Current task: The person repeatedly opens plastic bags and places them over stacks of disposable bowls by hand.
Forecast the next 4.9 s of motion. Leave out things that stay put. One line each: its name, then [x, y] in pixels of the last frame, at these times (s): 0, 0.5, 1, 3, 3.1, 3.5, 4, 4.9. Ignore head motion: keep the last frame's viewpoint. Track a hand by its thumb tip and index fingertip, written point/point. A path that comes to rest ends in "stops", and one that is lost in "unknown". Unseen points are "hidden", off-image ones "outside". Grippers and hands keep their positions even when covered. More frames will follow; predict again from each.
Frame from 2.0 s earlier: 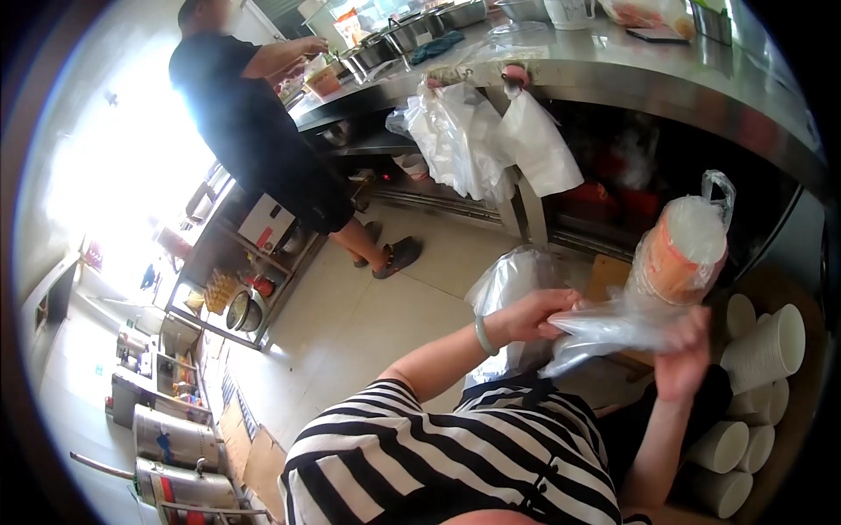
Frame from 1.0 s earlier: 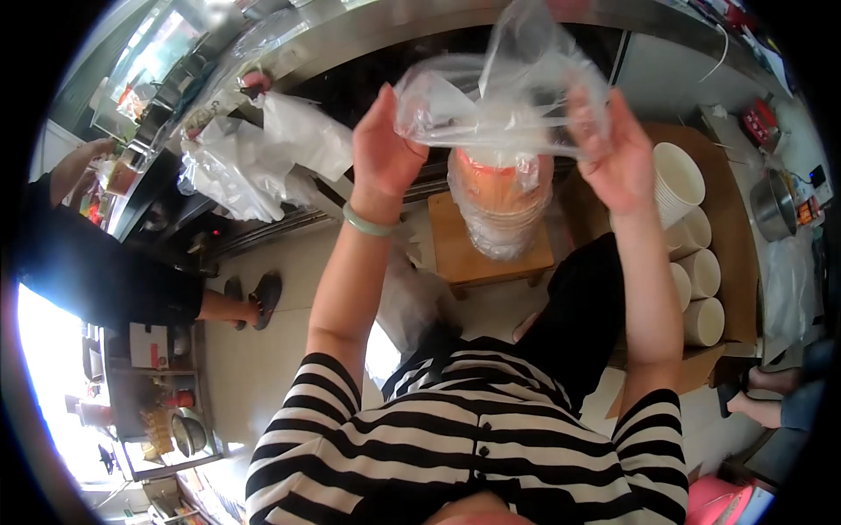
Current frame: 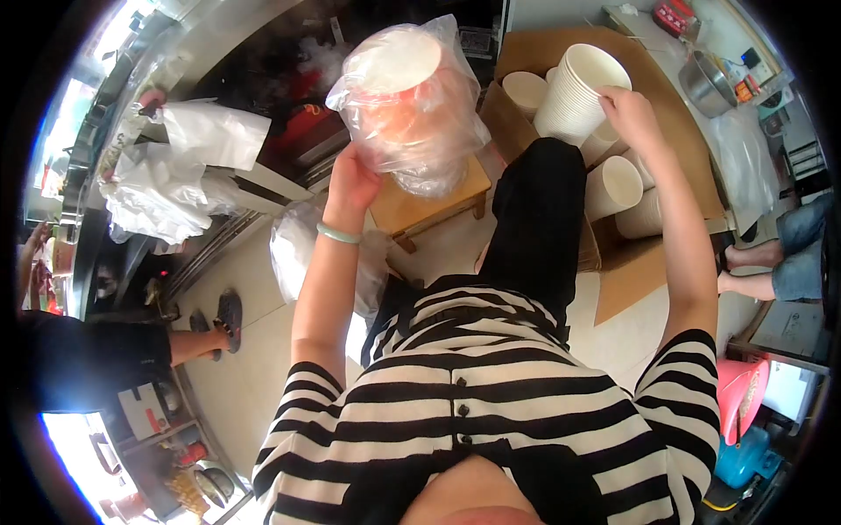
clear plastic bag: [407, 108] [415, 102] [415, 128] [439, 59] [437, 59] [425, 61] stops
clear plastic bag: hidden hidden hidden [334, 271] [334, 271] [335, 269] [339, 264] [321, 220]
orange paper bowl: [597, 72] [463, 15] [400, 66] [414, 66] stops
left hand: [363, 142]/[373, 133] [368, 140]/[375, 130] [349, 129]/[364, 124] [408, 51]/[419, 25] unknown
right hand: [603, 98]/[601, 94] [556, 32]/[540, 4] [454, 68]/[442, 38] [334, 235]/[342, 230] unknown

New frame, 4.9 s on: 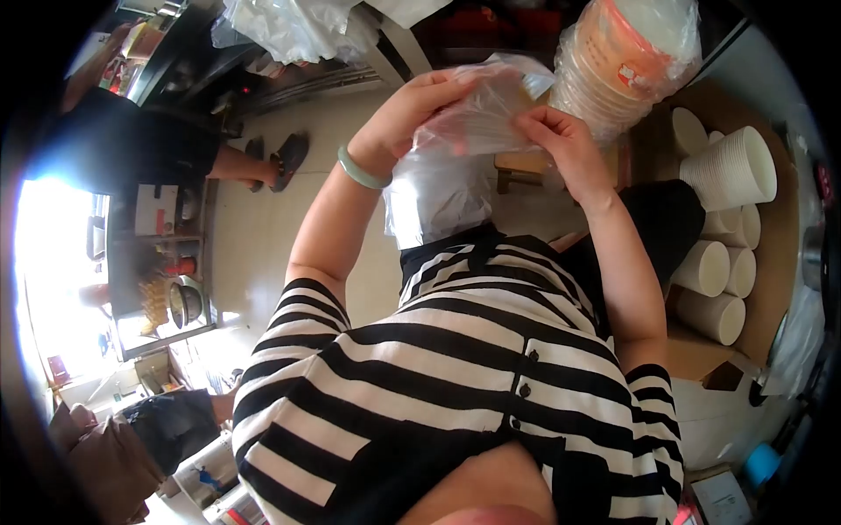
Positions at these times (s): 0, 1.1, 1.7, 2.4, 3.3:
clear plastic bag: [480, 112] [636, 193] [653, 35] [616, 64] [613, 89]
orange paper bowl: [753, 164] [753, 164] [753, 164] [760, 172] [661, 29]
left hand: [471, 76]/[500, 90] [587, 180]/[602, 104] [545, 14]/[561, 10] [549, 64]/[556, 63] [556, 51]/[570, 51]
right hand: [525, 123]/[513, 122] [660, 131]/[633, 150] [701, 108]/[689, 92] [759, 205]/[758, 196] [702, 72]/[694, 48]

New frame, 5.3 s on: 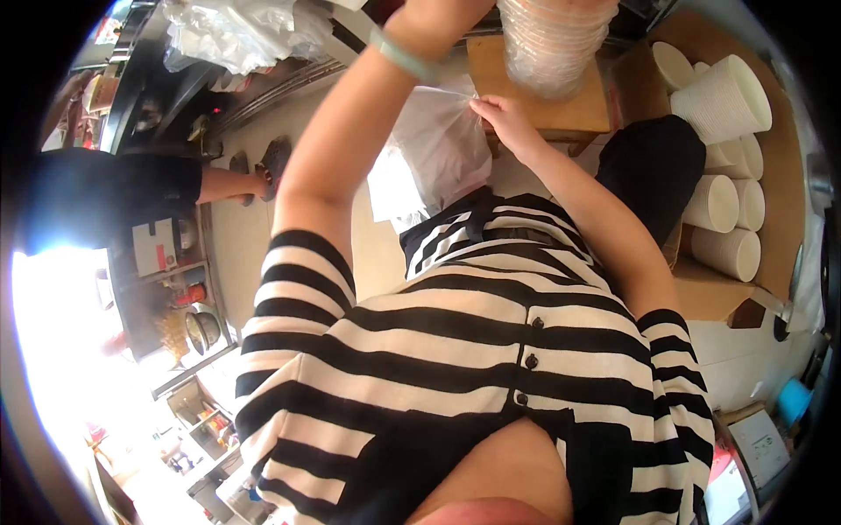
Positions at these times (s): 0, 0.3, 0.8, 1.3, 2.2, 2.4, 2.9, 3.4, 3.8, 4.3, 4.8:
clear plastic bag: [440, 131] [448, 137] [432, 123] [451, 123] [493, 110] [484, 104] [584, 60] outside outside outside outside
orange paper bowl: [744, 94] [744, 94] [744, 94] [744, 94] [744, 94] [744, 94] [744, 94] [744, 94] [744, 94] [750, 96] [775, 108]
left hand: outside [460, 85]/[447, 85] [403, 64]/[417, 84] [467, 51]/[472, 65] [504, 64]/[506, 59] [487, 45]/[496, 46] [499, 54]/outside outside [482, 2]/outside [490, 5]/[510, 1] [493, 6]/[512, 1]
right hand: [470, 103]/[467, 110] [476, 101]/[470, 102] [474, 95]/[447, 103] [491, 91]/[485, 69] [529, 81]/[517, 96] [550, 64]/[530, 72] [663, 35]/[632, 49] unknown

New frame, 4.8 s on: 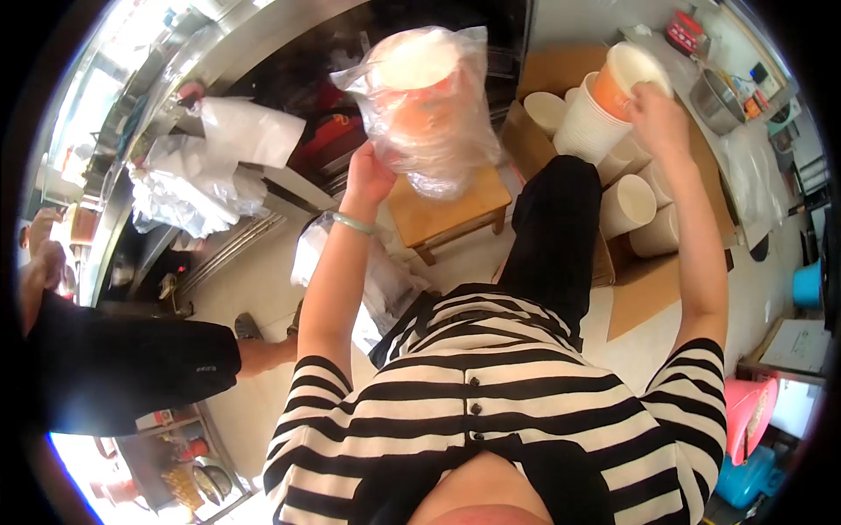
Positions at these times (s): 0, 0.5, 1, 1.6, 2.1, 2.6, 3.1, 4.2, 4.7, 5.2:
clear plastic bag: [420, 105] [437, 48] [408, 115] [428, 86] [421, 91] hidden hidden [403, 95] stops
clear plastic bag: hidden hidden hidden hidden hidden hidden [364, 278] [357, 223] [386, 218] [384, 214]
orange paper bowl: [627, 81] [352, 140] [422, 82] [412, 84] stops
left hand: [374, 141]/[386, 131] [361, 121]/[386, 104] [341, 78]/[365, 69] [445, 39]/outside outside/[408, 14] unknown
right hand: [623, 111]/[621, 102] [416, 136]/[382, 92] [464, 92]/[452, 79] [467, 42]/[462, 45] [481, 68]/[466, 78] unknown

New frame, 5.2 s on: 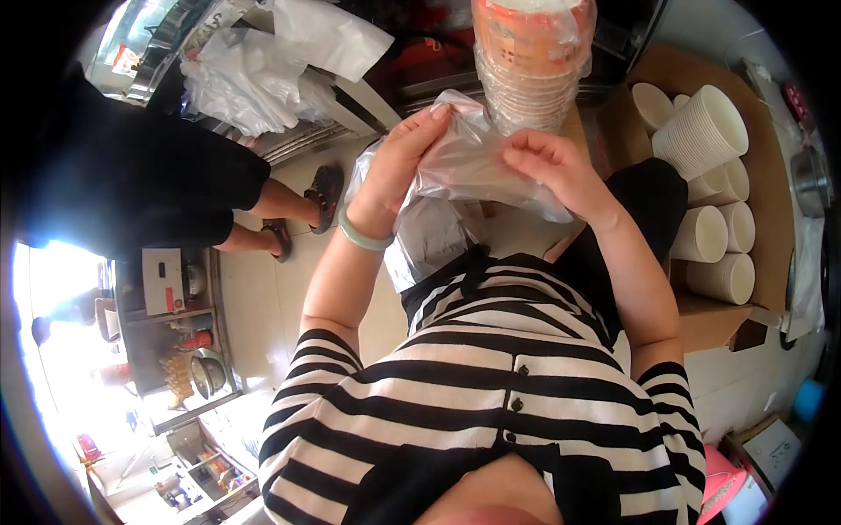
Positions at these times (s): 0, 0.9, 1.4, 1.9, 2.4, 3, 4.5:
clear plastic bag: [476, 160] [452, 190] [492, 182] [539, 199] outside [525, 57] [524, 83]
orange paper bowl: [721, 122] [721, 122] [721, 122] [721, 122] [721, 122] [721, 118] [552, 17]
left hand: [439, 107]/[473, 115] [440, 123]/[475, 119] [456, 160]/[469, 150] [527, 230]/[540, 141] outside [473, 70]/[476, 71] [455, 25]/[475, 31]
right hand: [508, 160]/[504, 161] [522, 141]/[506, 151] [618, 113]/[607, 141] [540, 136]/[527, 152] outside [720, 111]/[722, 96] [608, 48]/[596, 16]

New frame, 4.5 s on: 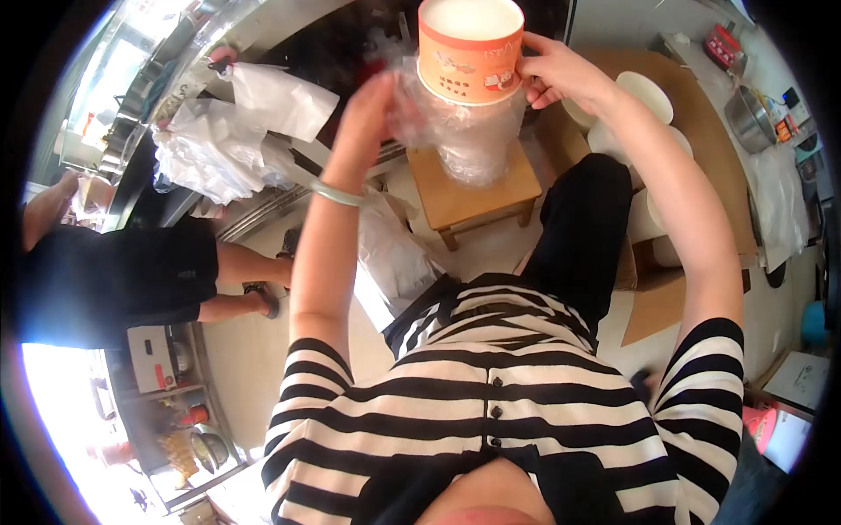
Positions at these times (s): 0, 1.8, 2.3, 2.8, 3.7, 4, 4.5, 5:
clear plastic bag: [457, 115] hidden hidden hidden [471, 64] stops

